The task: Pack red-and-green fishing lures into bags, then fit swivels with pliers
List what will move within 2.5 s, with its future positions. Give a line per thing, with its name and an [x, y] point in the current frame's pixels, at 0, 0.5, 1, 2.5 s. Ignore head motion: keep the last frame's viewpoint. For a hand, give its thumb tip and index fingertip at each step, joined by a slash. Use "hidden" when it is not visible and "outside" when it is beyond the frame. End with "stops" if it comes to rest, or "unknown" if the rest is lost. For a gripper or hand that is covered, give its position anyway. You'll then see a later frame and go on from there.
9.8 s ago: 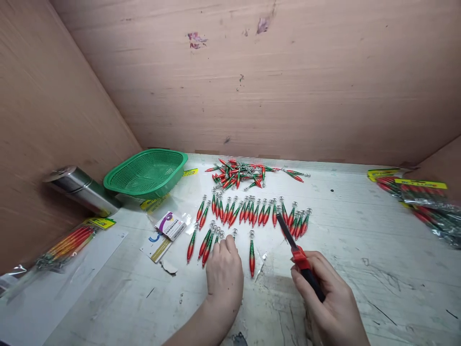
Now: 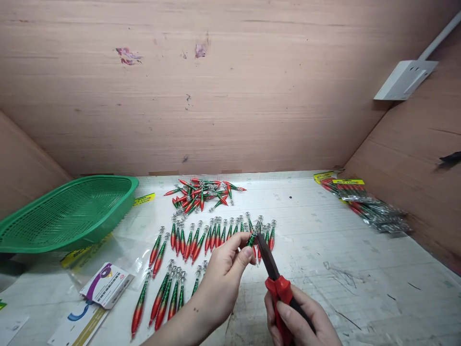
red-and-black pliers: hidden hidden [311, 268] [318, 259]
red-and-green fishing lure: [251, 246] [249, 245] [239, 247] [223, 301]
left hand: [252, 246]/[260, 245] [250, 242]/[256, 255] [247, 233]/[247, 238] [215, 189]/[210, 189]

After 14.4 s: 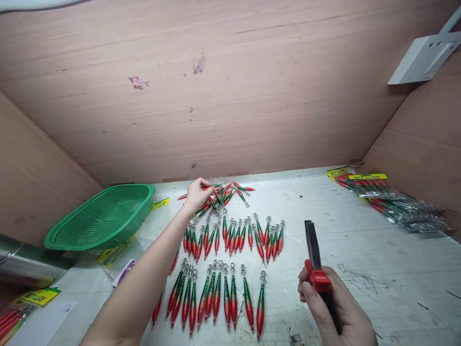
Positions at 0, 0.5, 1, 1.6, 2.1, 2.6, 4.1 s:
red-and-black pliers: hidden [295, 276] [294, 278] [339, 269] [330, 271] [326, 269] [287, 282]
red-and-green fishing lure: [211, 186] [253, 226] [262, 244] [281, 295] [263, 308] stops
left hand: [217, 186]/[215, 184] [245, 235]/[247, 230] [268, 255]/[262, 244] [271, 318]/[285, 308] [260, 244]/[260, 240] [244, 183]/[239, 182] [255, 244]/[253, 239]

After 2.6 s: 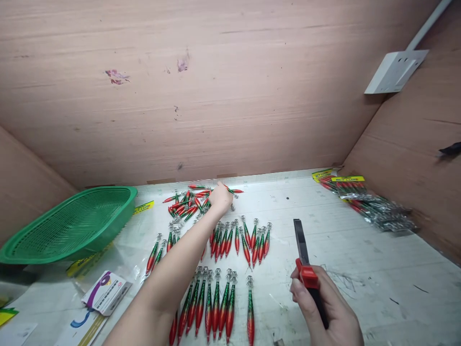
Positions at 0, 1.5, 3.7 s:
red-and-black pliers: [307, 274] [269, 289] [287, 287]
red-and-green fishing lure: hidden [238, 250] [249, 314]
left hand: [232, 186]/[227, 184] [238, 251]/[238, 245] [269, 268]/[265, 249]
right hand: [297, 279]/[293, 280] [261, 297]/[259, 307] [279, 295]/[276, 308]

